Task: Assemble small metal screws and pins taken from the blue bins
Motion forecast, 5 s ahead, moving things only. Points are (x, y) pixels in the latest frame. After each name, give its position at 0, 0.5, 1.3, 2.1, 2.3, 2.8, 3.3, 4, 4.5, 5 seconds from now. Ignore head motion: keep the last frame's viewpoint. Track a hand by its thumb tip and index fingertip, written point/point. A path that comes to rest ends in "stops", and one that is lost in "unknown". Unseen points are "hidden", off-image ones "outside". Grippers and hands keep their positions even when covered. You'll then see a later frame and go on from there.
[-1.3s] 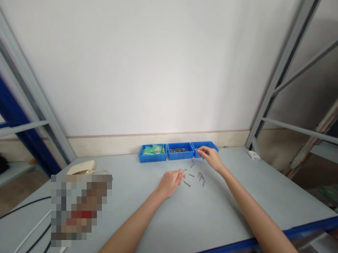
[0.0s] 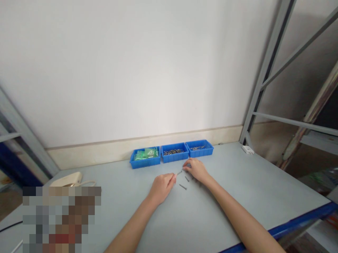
short metal screw: hidden hidden (187, 170) (172, 171) (171, 171) (173, 171) stops
left hand: (175, 175)/(175, 186) (175, 175)/(175, 187) (176, 176)/(176, 186) (170, 172)/(170, 171) (169, 171)/(172, 171) (171, 171)/(173, 174) (172, 171)/(173, 176) (173, 172)/(175, 177) stops
right hand: (184, 167)/(186, 164) (190, 170)/(190, 167) (186, 169)/(186, 168) (172, 168)/(173, 170) (172, 169)/(173, 171) (174, 172)/(173, 171) (174, 174)/(176, 180) (174, 178)/(175, 176) (176, 172)/(181, 186) (175, 172)/(178, 178)

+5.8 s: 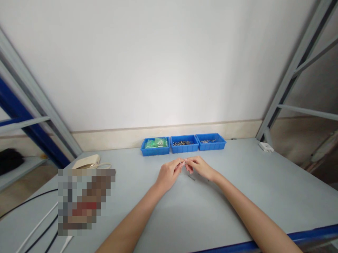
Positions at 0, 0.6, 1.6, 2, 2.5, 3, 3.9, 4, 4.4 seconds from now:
small metal pin: hidden hidden (192, 165) (193, 166) (186, 164) stops
left hand: (182, 164)/(184, 167) (183, 163)/(183, 166) (173, 155)/(175, 169) (175, 156)/(176, 171) (184, 165)/(184, 162) (184, 164)/(183, 168) (184, 166)/(183, 167) (183, 165)/(183, 167) (186, 166)/(186, 163)
right hand: (184, 159)/(188, 171) (183, 162)/(186, 169) (209, 139)/(211, 133) (192, 166)/(195, 162) (188, 162)/(189, 163) (187, 164)/(187, 164) (188, 160)/(191, 172) (187, 164)/(187, 166) (187, 162)/(191, 172)

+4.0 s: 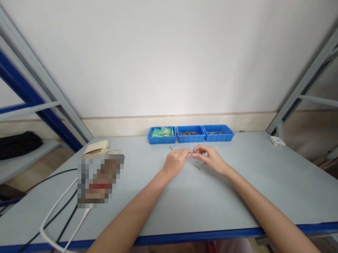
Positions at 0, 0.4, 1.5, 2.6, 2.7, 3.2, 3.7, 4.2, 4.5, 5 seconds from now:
thin metal screw: (194, 154) (194, 154) (194, 154) (194, 154) (194, 154) (179, 156) (190, 152) stops
left hand: (189, 154)/(189, 156) (192, 156)/(192, 153) (191, 155)/(190, 157) (161, 138)/(171, 147) (156, 137)/(168, 146) (179, 144)/(178, 141) (188, 155)/(189, 153) (191, 155)/(189, 156) (188, 151)/(187, 154) (188, 152)/(186, 158)
right hand: (193, 153)/(193, 155) (194, 151)/(197, 161) (194, 153)/(194, 159) (178, 165)/(174, 158) (172, 166)/(169, 160) (180, 155)/(180, 158) (192, 152)/(191, 152) (193, 150)/(192, 152) (191, 154)/(192, 154) (193, 152)/(192, 156)

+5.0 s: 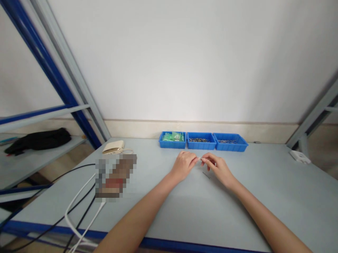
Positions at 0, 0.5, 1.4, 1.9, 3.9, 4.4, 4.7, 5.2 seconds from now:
left hand: (198, 158)/(195, 164) (199, 160)/(199, 162) (199, 160)/(198, 164) (198, 159)/(196, 166) (203, 165)/(203, 165) (202, 162)/(197, 166) (201, 162)/(196, 167) (149, 198)/(153, 190)
right hand: (203, 159)/(201, 163) (204, 159)/(205, 167) (203, 160)/(204, 170) (200, 164)/(201, 169) unknown

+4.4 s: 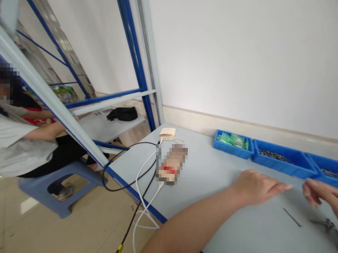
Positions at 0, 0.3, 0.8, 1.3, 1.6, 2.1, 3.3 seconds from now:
long metal screw: (292, 217) (292, 217) (289, 217) (304, 218) (315, 220) (310, 225) (316, 216)
left hand: (292, 193)/(274, 191) (291, 192)/(271, 191) (225, 216)/(225, 205) (169, 198)/(171, 184) (184, 185)/(183, 171) (253, 222)/(252, 197) (304, 212)/(283, 205)

